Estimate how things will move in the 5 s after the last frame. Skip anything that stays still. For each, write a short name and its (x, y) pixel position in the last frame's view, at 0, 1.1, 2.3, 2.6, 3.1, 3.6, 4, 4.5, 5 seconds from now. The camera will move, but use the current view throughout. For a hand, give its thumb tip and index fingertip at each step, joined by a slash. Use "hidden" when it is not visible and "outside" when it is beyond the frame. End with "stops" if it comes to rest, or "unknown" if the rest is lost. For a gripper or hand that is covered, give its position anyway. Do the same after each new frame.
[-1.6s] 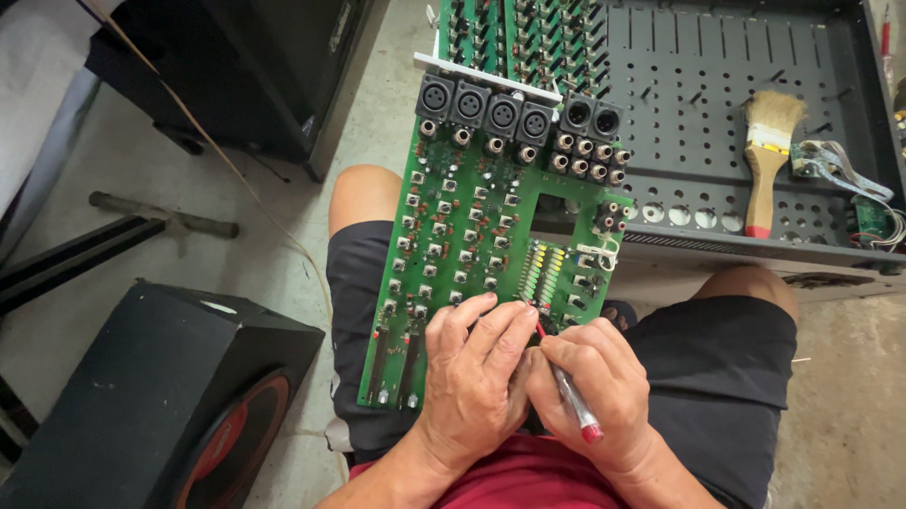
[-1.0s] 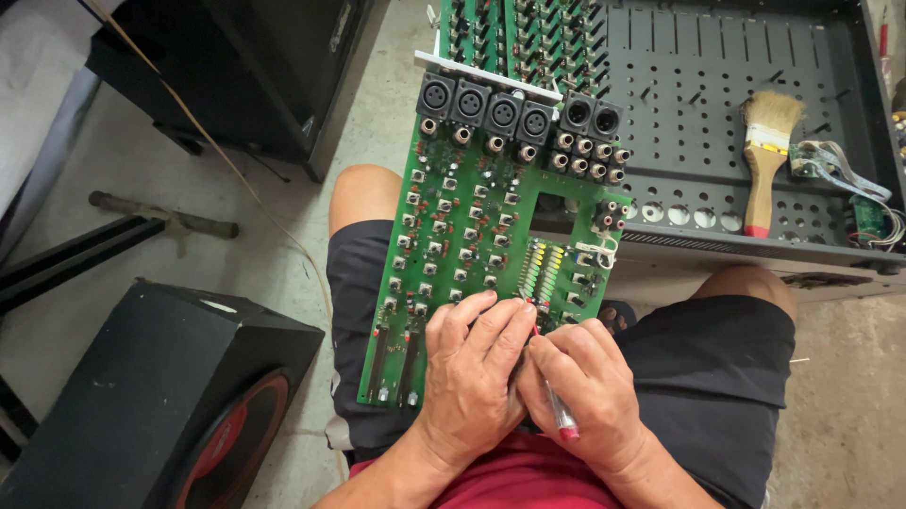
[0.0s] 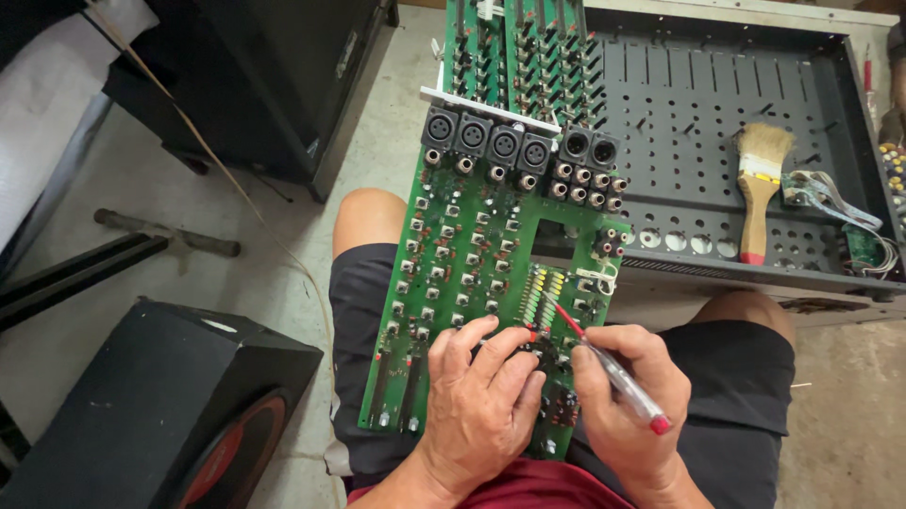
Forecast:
red and clear tester screwdriver: (614, 372) (615, 255) (620, 279) (617, 253) (638, 297) (629, 289) (629, 258) (634, 324) (624, 296)
right hand: (579, 349)/(595, 336) (575, 253)/(589, 260) (578, 266)/(592, 271) (579, 249)/(591, 259) (602, 276)/(610, 284) (590, 271)/(599, 276) (587, 250)/(598, 260) (592, 294)/(604, 294) (585, 276)/(597, 279)

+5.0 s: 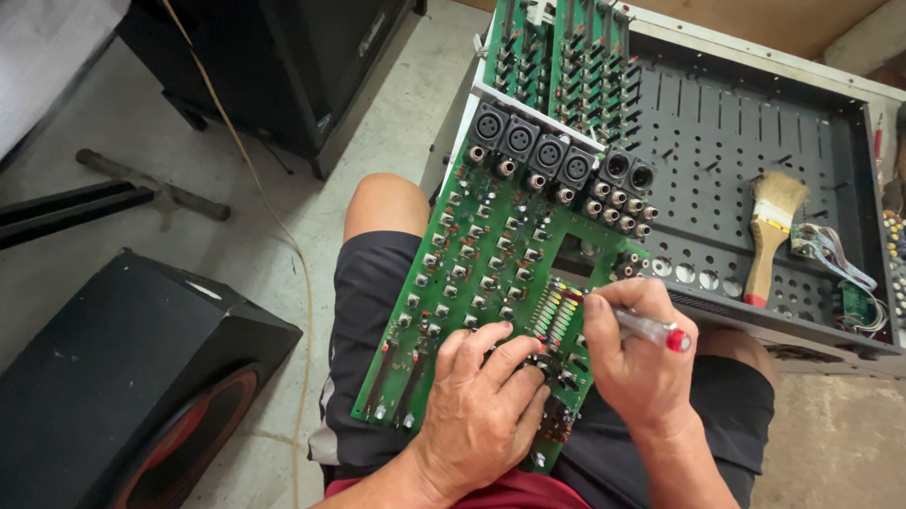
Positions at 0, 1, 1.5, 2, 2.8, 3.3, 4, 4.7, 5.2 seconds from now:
red and clear tester screwdriver: (627, 320) (642, 349) (610, 345) (603, 341) (613, 359) (627, 392) (590, 388) stops
left hand: (543, 392)/(540, 372) (538, 360)/(527, 320) (532, 316)/(522, 270) (531, 293)/(525, 269) (536, 311)/(533, 275) (537, 331)/(532, 290) (558, 343)/(534, 297) stops
right hand: (592, 295)/(602, 300) (617, 327)/(631, 306) (584, 330)/(593, 306) (578, 326)/(586, 307) (588, 340)/(599, 323) (583, 358)/(608, 345) (558, 353)/(577, 346) (549, 355)/(566, 343) (557, 351)/(572, 346)

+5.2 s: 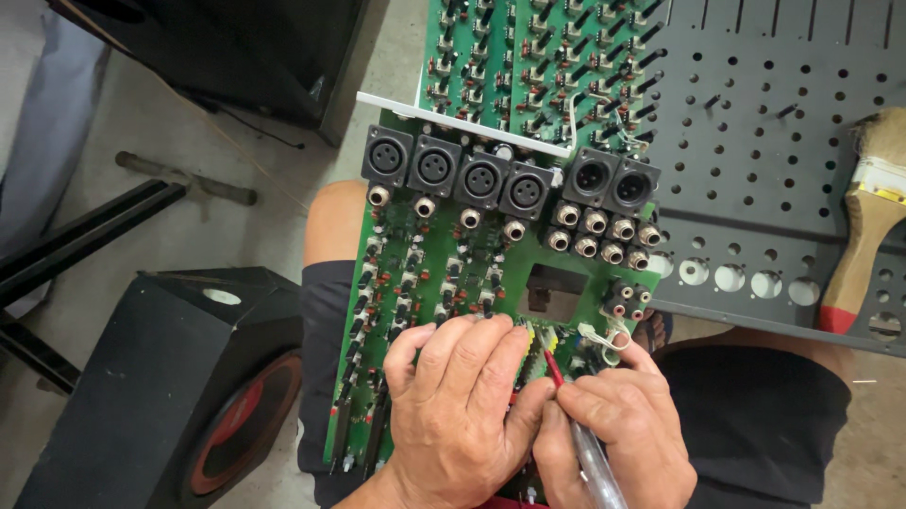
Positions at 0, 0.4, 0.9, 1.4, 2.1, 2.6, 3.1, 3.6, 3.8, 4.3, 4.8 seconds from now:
red and clear tester screwdriver: (583, 440) (577, 437) (584, 438) (576, 440) (568, 438) (552, 441) (555, 441) (566, 443) (566, 443) (568, 441) (681, 431)
left hand: (547, 380)/(518, 330) (541, 377)/(518, 328) (545, 387)/(542, 349) (536, 389)/(541, 348) (537, 395)/(537, 349) (537, 396)/(541, 350) (533, 396)/(541, 352) (535, 397)/(545, 353) (534, 394)/(543, 349) (534, 391)/(543, 346) (522, 366)/(521, 331)
right hand: (553, 386)/(565, 389) (544, 392)/(559, 389) (549, 384)/(567, 386) (541, 389)/(556, 385) (541, 390)/(553, 394) (524, 391)/(545, 388) (526, 389)/(545, 385) (537, 394)/(555, 399) (533, 387)/(554, 392) (541, 386)/(557, 392) (635, 386)/(669, 374)

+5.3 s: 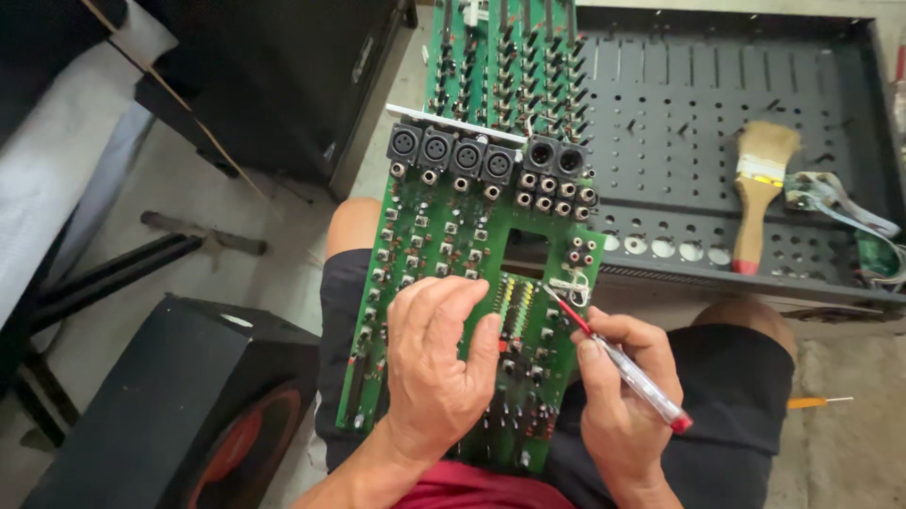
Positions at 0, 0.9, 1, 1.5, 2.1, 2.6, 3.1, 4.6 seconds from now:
red and clear tester screwdriver: (624, 366) (570, 386) (570, 385) (570, 378) (567, 375) (566, 384) (565, 386) (694, 344)
left hand: (492, 319)/(481, 286) (535, 357)/(468, 284) (535, 355)/(469, 282) (535, 347)/(471, 280) (533, 345)/(472, 282) (533, 346)/(472, 283) (533, 348)/(472, 284) (457, 353)/(426, 308)
right hand: (591, 345)/(602, 325) (544, 353)/(557, 348) (543, 353)/(556, 348) (544, 351)/(556, 343) (541, 351)/(555, 341) (542, 354)/(552, 349) (542, 355)/(555, 351) (641, 316)/(668, 305)

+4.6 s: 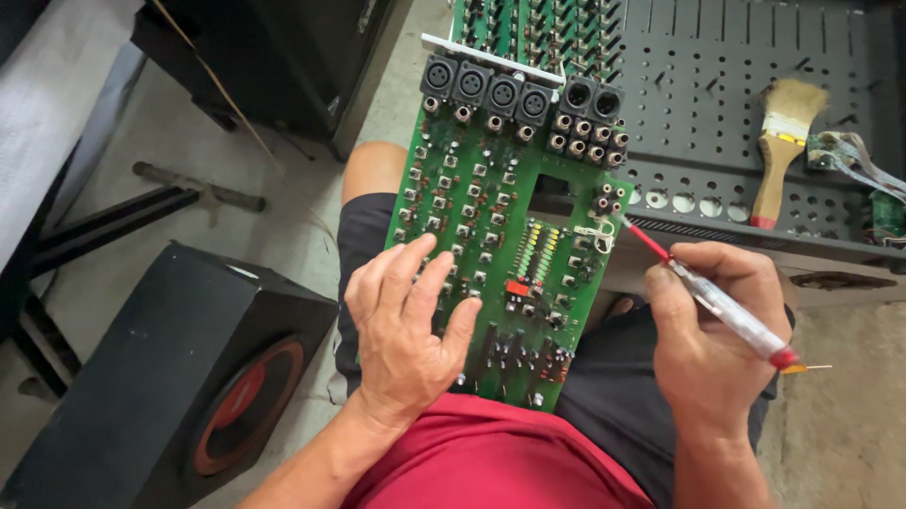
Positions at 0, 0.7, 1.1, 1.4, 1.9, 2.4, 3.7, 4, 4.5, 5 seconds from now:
red and clear tester screwdriver: (709, 296) (656, 305) (616, 366) (568, 372) (581, 364) (563, 363) (562, 368) (557, 364) (577, 368) (564, 365)
left hand: (474, 303)/(447, 256) (475, 305)/(444, 257) (477, 306)/(446, 260) (506, 332)/(503, 311) (505, 309)/(508, 289) (502, 307)/(502, 288) (506, 313)/(509, 287) (506, 312)/(508, 288) (505, 312)/(507, 294) (512, 333)/(507, 294)
right hand: (658, 269)/(686, 259) (610, 287)/(625, 276) (576, 333)/(588, 328) (539, 340)/(549, 336) (549, 335)/(560, 334) (536, 336)/(544, 329) (540, 336)/(545, 331) (533, 334)/(538, 326) (546, 331)/(557, 329) (537, 333)/(547, 328)

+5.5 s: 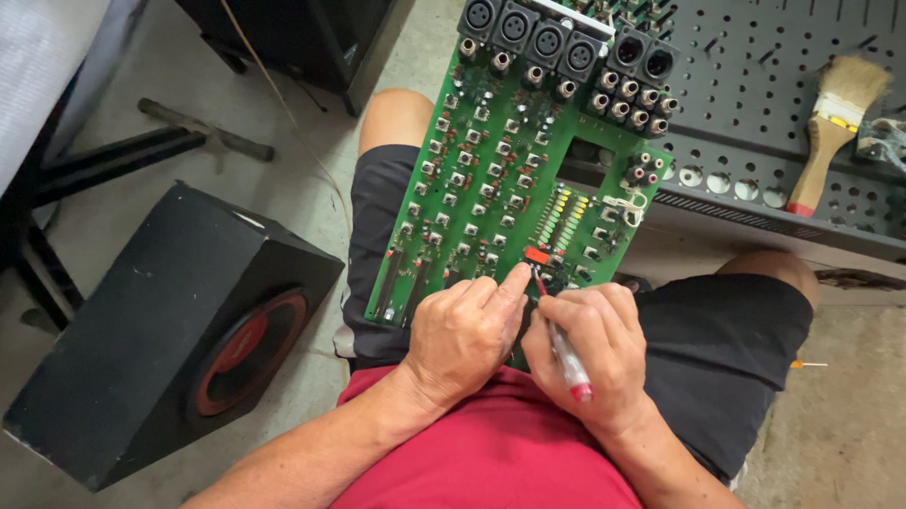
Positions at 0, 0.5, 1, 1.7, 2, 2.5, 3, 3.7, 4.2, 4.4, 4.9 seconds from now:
red and clear tester screwdriver: (561, 341) (558, 336) (602, 327) (575, 335) (633, 323) (616, 356) (610, 350) (577, 348) (588, 347) (587, 345) (582, 338)
left hand: (522, 305)/(526, 263) (521, 302)/(526, 263) (523, 303)/(527, 261) (524, 301)/(525, 261) (519, 297)/(519, 260) (524, 298)/(524, 273) (537, 295)/(541, 285) (549, 297)/(526, 275) stops
right hand: (541, 307)/(546, 304) (540, 301)/(544, 295) (576, 296)/(585, 295) (548, 302)/(552, 293) (600, 293)/(611, 290) (584, 326)/(599, 318) (580, 321)/(594, 316) (558, 316)/(570, 309) (565, 316)/(577, 310) (563, 315)/(576, 311) (560, 310)/(570, 306)

